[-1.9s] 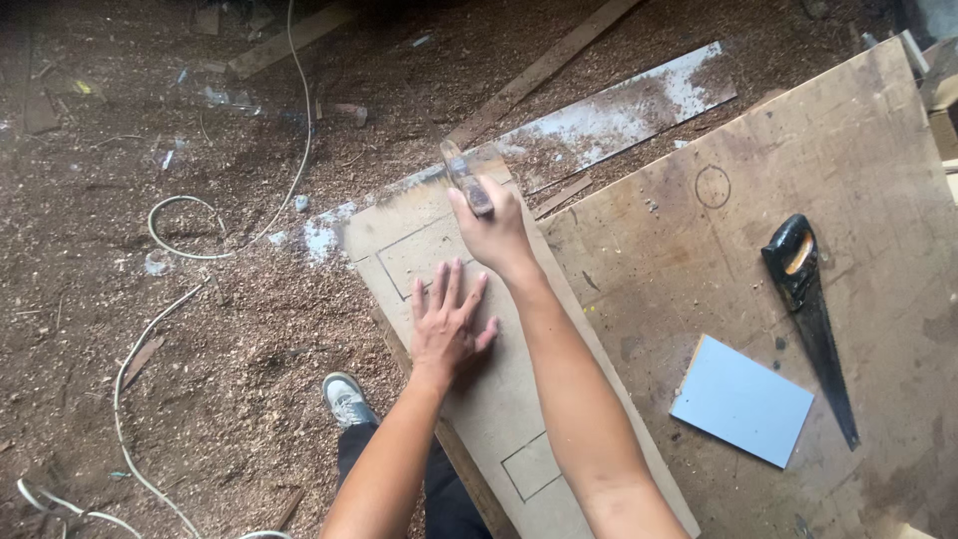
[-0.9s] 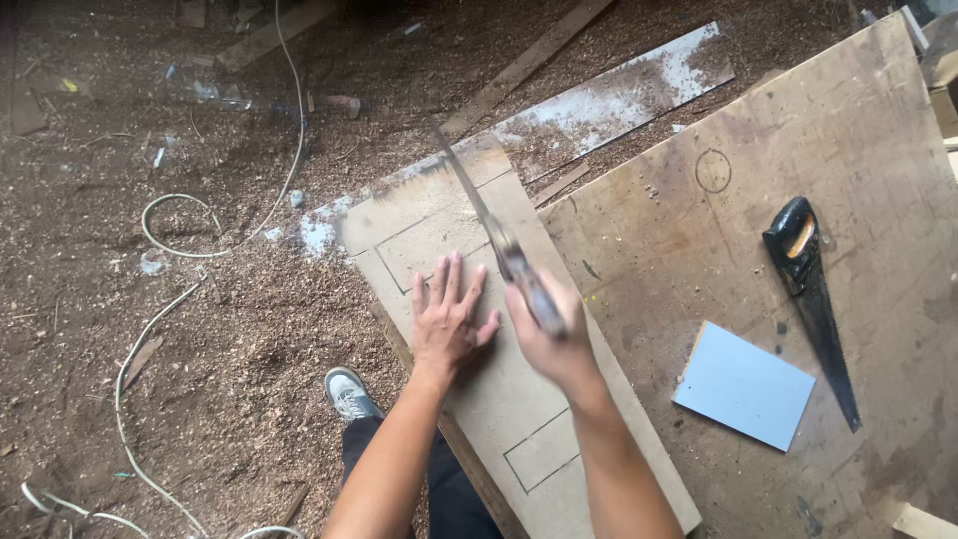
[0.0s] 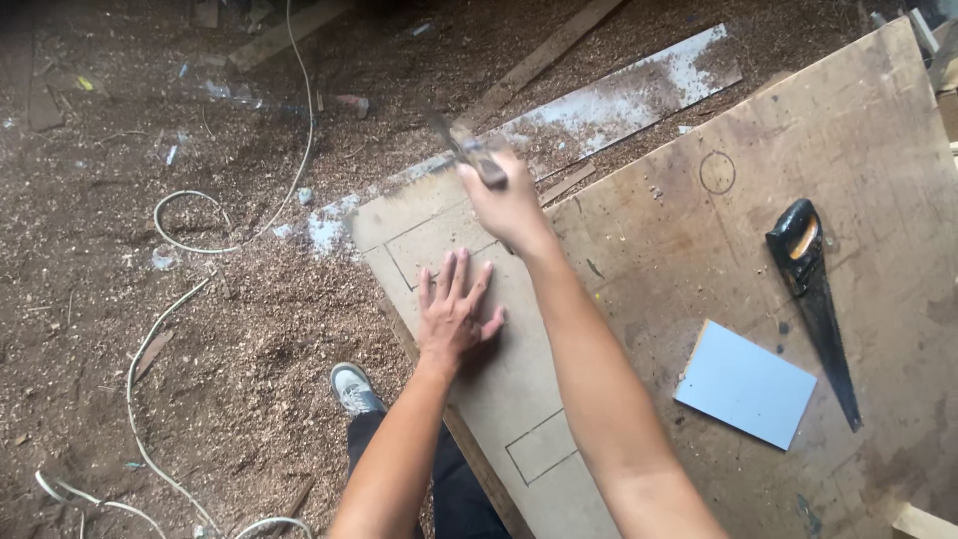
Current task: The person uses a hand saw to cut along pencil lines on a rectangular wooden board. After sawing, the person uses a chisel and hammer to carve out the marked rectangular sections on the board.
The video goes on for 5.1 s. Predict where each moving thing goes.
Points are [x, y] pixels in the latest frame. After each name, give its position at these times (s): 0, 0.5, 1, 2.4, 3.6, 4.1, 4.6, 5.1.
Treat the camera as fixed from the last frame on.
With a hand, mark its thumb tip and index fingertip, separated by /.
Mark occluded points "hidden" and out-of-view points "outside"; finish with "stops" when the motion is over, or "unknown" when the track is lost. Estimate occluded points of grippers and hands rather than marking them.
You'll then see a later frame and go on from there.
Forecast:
hand saw with brown wooden handle: [470, 154] [477, 154] [521, 230] [486, 164] [525, 228] [515, 194] [473, 143] [507, 218]
left hand: [500, 312]/[487, 266] [500, 314]/[486, 266] [503, 311]/[490, 265] [476, 280]/[449, 237] stops
right hand: [463, 173]/[466, 183] [484, 181]/[487, 193] [528, 266]/[532, 271] [481, 201]/[487, 209] [537, 278]/[547, 287] [513, 243]/[517, 242] [444, 147]/[456, 168] [505, 256]/[513, 268]

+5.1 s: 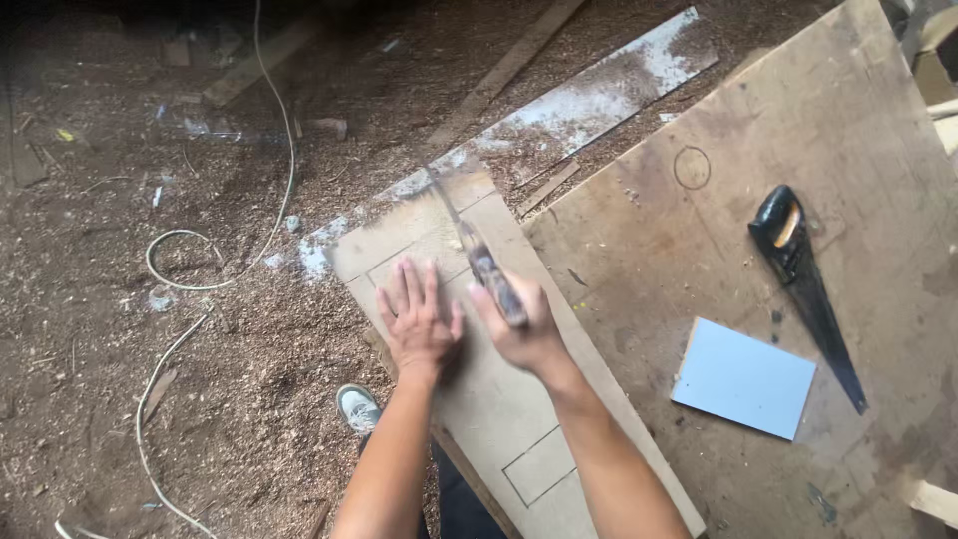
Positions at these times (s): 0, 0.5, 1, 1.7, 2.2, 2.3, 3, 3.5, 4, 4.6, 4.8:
hand saw with brown wooden handle: [473, 247] [468, 248] [452, 198] [457, 206] [454, 191] [455, 202] [461, 203] [439, 168] [477, 219] [481, 241] [454, 180]
right hand: [474, 285]/[484, 295] [472, 285]/[480, 292] [445, 227]/[454, 235] [451, 237]/[458, 243] [451, 225]/[458, 239] [455, 232]/[461, 244] [456, 234]/[464, 244] [435, 195]/[443, 205] [481, 257]/[486, 263] [492, 288]/[492, 283] [445, 204]/[455, 213]

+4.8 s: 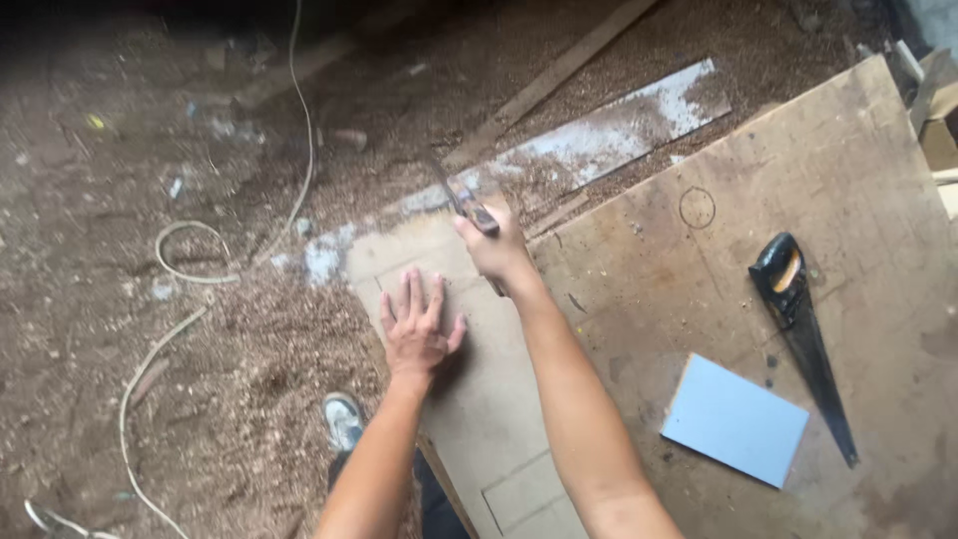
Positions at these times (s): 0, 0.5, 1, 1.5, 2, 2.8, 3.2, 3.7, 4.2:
hand saw with brown wooden handle: [463, 199] [494, 281] [515, 334] [494, 305] [464, 216] [485, 290] [453, 205] [483, 253] [520, 329]
right hand: [452, 221]/[461, 231] [502, 330]/[504, 332] [525, 406]/[531, 414] [501, 357]/[502, 345] [451, 231]/[453, 240] [483, 329]/[487, 333] [443, 217]/[449, 226] [481, 286]/[486, 285] [525, 392]/[523, 388]

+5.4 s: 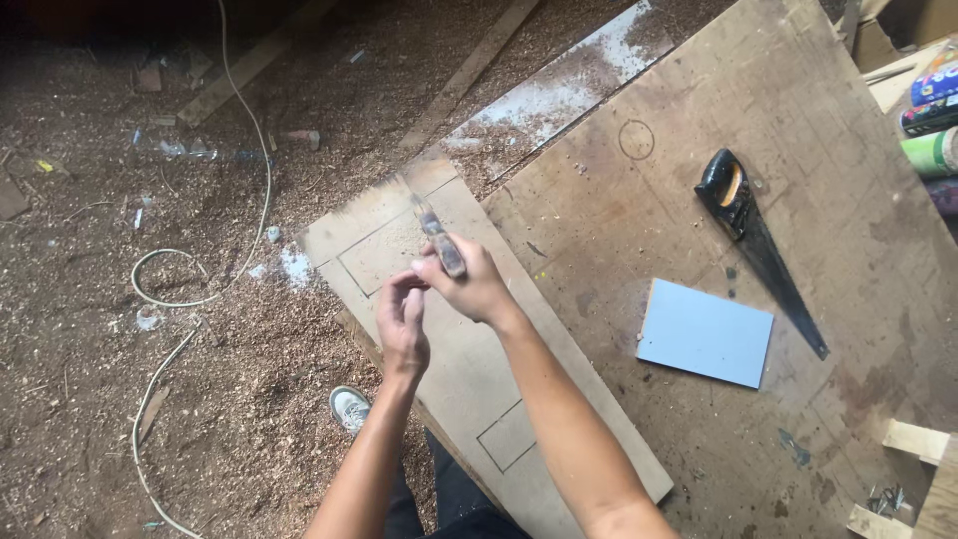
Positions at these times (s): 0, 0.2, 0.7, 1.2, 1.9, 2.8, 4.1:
left hand: [417, 288]/[422, 272] [438, 279]/[432, 257] [398, 299]/[363, 271] [365, 243]/[309, 215] [363, 245]/[318, 237] [361, 246]/[313, 219] [486, 291]/[458, 272]
right hand: [419, 266]/[425, 258] [430, 251]/[432, 250] [444, 257]/[448, 264] [450, 265]/[454, 271] [431, 264]/[442, 274] [417, 267]/[429, 280] [451, 294]/[470, 263]

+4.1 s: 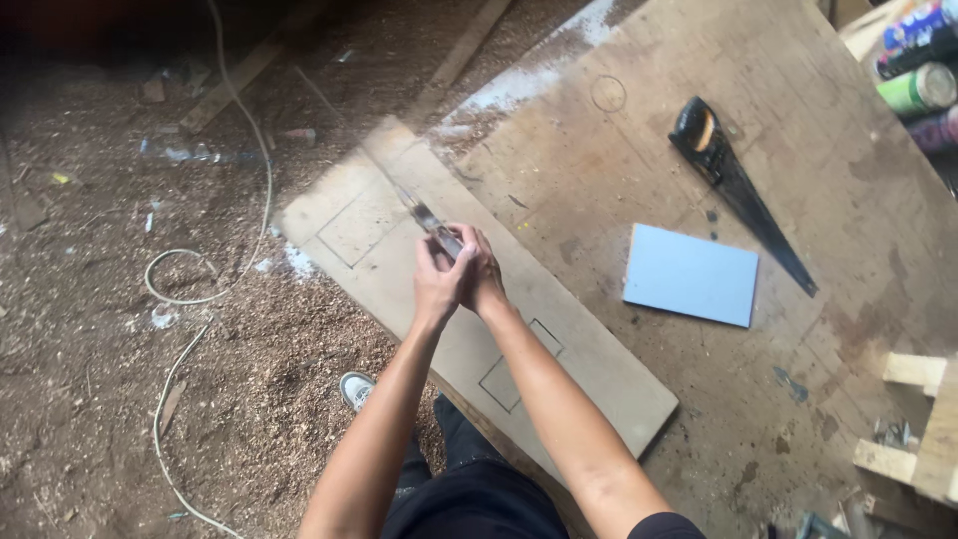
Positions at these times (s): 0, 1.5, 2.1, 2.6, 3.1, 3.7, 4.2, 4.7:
hand saw with brown wooden handle: [418, 210] [440, 231] [435, 238] [445, 251] [445, 251] [440, 244] [428, 212] [429, 215]
wooden board with pencilled rectangles: [467, 304] [506, 325] [502, 325] [502, 337] [493, 331] [478, 341] [469, 337] [471, 338]
left hand: [469, 247]/[444, 234] [507, 300]/[461, 270] [506, 304]/[460, 275] [431, 294]/[407, 263] [440, 289]/[412, 257] [414, 259]/[393, 225] stops
right hand: [438, 254]/[455, 225] [606, 356]/[617, 357] [609, 354]/[618, 356] [492, 338]/[525, 297] [484, 316]/[503, 285] [447, 273]/[461, 269] [424, 227]/[438, 231] [430, 236]/[433, 237]

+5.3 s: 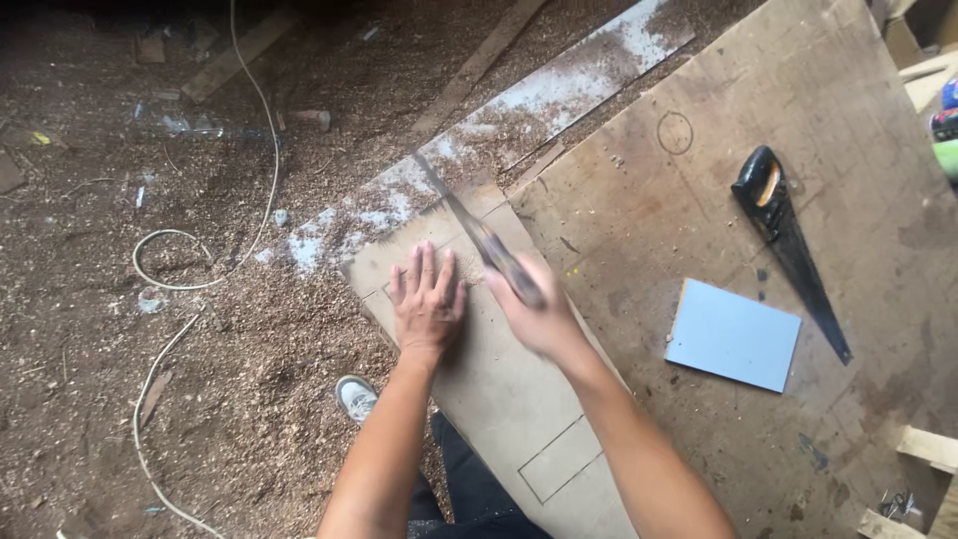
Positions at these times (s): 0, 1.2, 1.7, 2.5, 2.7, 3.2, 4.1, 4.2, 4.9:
hand saw with brown wooden handle: [488, 247] [464, 215] [502, 254] [456, 200] [467, 214] [451, 200] [492, 244] [528, 290] [546, 317]
right hand: [490, 276]/[493, 272] [470, 237]/[476, 246] [512, 295]/[521, 309] [461, 225]/[467, 235] [463, 234]/[470, 240] [450, 207]/[462, 216] [503, 286]/[503, 279] [548, 346]/[547, 344] [565, 360]/[557, 352]

